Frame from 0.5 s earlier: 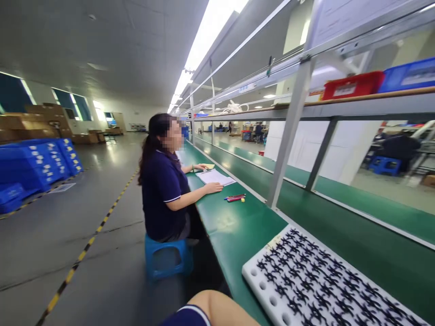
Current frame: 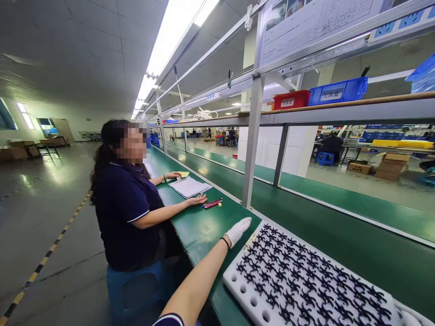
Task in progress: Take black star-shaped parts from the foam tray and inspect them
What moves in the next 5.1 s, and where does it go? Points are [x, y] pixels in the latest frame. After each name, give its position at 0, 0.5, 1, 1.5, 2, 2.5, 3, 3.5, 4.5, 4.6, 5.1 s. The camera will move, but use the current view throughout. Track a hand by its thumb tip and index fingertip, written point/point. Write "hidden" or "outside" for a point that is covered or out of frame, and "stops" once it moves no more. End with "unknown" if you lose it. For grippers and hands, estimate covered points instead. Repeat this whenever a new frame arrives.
left hand: [252, 220]/[252, 218] [255, 229]/[257, 228] [259, 230]/[259, 229] [258, 230]/[258, 228] [258, 230]/[258, 228] [258, 230]/[258, 228] [257, 230]/[258, 228] [258, 231]/[260, 230] [242, 270]/[244, 259] stops

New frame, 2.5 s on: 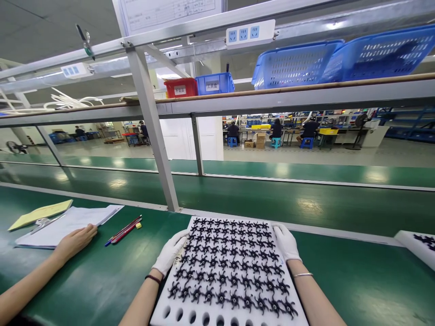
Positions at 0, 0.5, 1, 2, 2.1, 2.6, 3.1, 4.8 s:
left hand: [186, 238]/[188, 233] [186, 237]/[188, 233] [186, 239]/[190, 235] [174, 301]/[177, 283] [175, 299]/[177, 283] [173, 298]/[178, 284] [173, 296]/[172, 290] [171, 296]/[173, 287]

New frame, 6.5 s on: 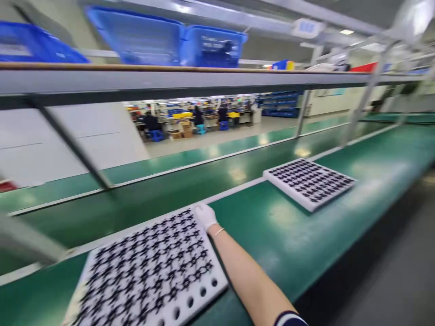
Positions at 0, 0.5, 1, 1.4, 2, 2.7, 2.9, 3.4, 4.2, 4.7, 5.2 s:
right hand: [193, 207]/[192, 209] [197, 212]/[196, 215] [169, 223]/[167, 222] outside outside outside outside outside outside outside outside

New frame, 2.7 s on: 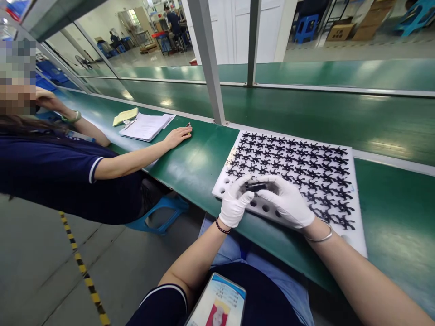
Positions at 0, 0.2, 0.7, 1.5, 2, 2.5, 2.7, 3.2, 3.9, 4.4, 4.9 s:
black star-shaped part: [256, 187] [252, 188] [252, 188] [249, 191] [239, 207] [227, 211] [224, 205] [228, 208] [284, 210] [270, 207] [270, 204]
left hand: [251, 194]/[249, 177] [255, 195]/[250, 181] [254, 199]/[242, 173] [248, 195]/[242, 180] [246, 221]/[236, 186] [230, 228]/[227, 190] [219, 211]/[226, 201] [229, 215]/[229, 205] [289, 226]/[288, 200] [271, 219]/[276, 182] [264, 213]/[267, 196]
right hand: [257, 192]/[254, 182] [257, 190]/[255, 181] [258, 190]/[253, 181] [256, 195]/[253, 183] [246, 212]/[243, 201] [232, 214]/[234, 203] [227, 210]/[228, 200] [229, 209]/[233, 208] [288, 210]/[281, 210] [273, 198]/[261, 210] [269, 205]/[271, 199]

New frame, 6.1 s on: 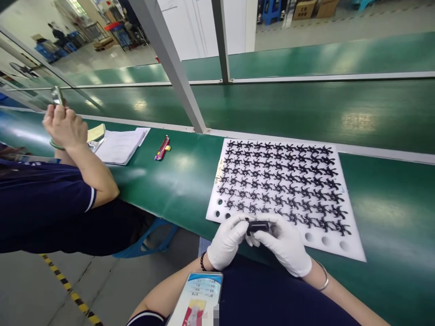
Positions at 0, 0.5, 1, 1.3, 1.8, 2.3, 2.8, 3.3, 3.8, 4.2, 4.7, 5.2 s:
black star-shaped part: [258, 226] [261, 227] [257, 228] [253, 222] [253, 221] [264, 231] [259, 233] [255, 226] [254, 224] [218, 207] [215, 213] [217, 214]
left hand: [247, 222]/[254, 223] [250, 221]/[263, 226] [246, 222]/[255, 214] [244, 223]/[247, 209] [245, 224]/[249, 209] [257, 243]/[261, 226] [258, 242]/[258, 223] [248, 225]/[252, 220] [255, 233]/[250, 218] [219, 212]/[216, 198] [217, 216]/[217, 206] [221, 220]/[218, 209]
right hand: [256, 232]/[257, 219] [259, 233]/[258, 218] [257, 233]/[256, 220] [258, 230]/[256, 215] [261, 228]/[260, 217] [260, 233]/[259, 222] [257, 234]/[256, 224] [266, 230]/[261, 215] stops

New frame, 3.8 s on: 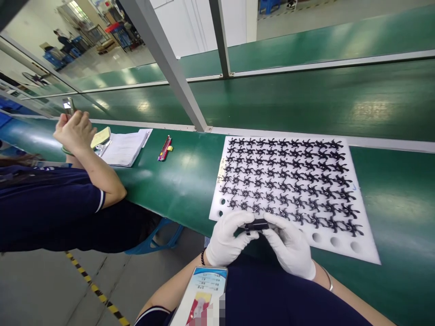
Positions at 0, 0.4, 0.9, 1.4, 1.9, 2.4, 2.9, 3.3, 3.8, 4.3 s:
black star-shaped part: [256, 225] [219, 208] [217, 214] [219, 214] [219, 215] [218, 214] [219, 214] hidden hidden hidden
left hand: [258, 235]/[252, 219] [220, 213]/[217, 199] [219, 216]/[219, 206] [223, 220]/[220, 209] [224, 220]/[222, 212] [220, 218]/[222, 205] [224, 217]/[223, 208] [227, 206]/[229, 197] [228, 208]/[229, 201] [227, 205]/[224, 204]
right hand: [267, 229]/[264, 215] [270, 228]/[264, 219] [270, 228]/[262, 219] [270, 230]/[261, 221] [269, 231]/[260, 224] stops

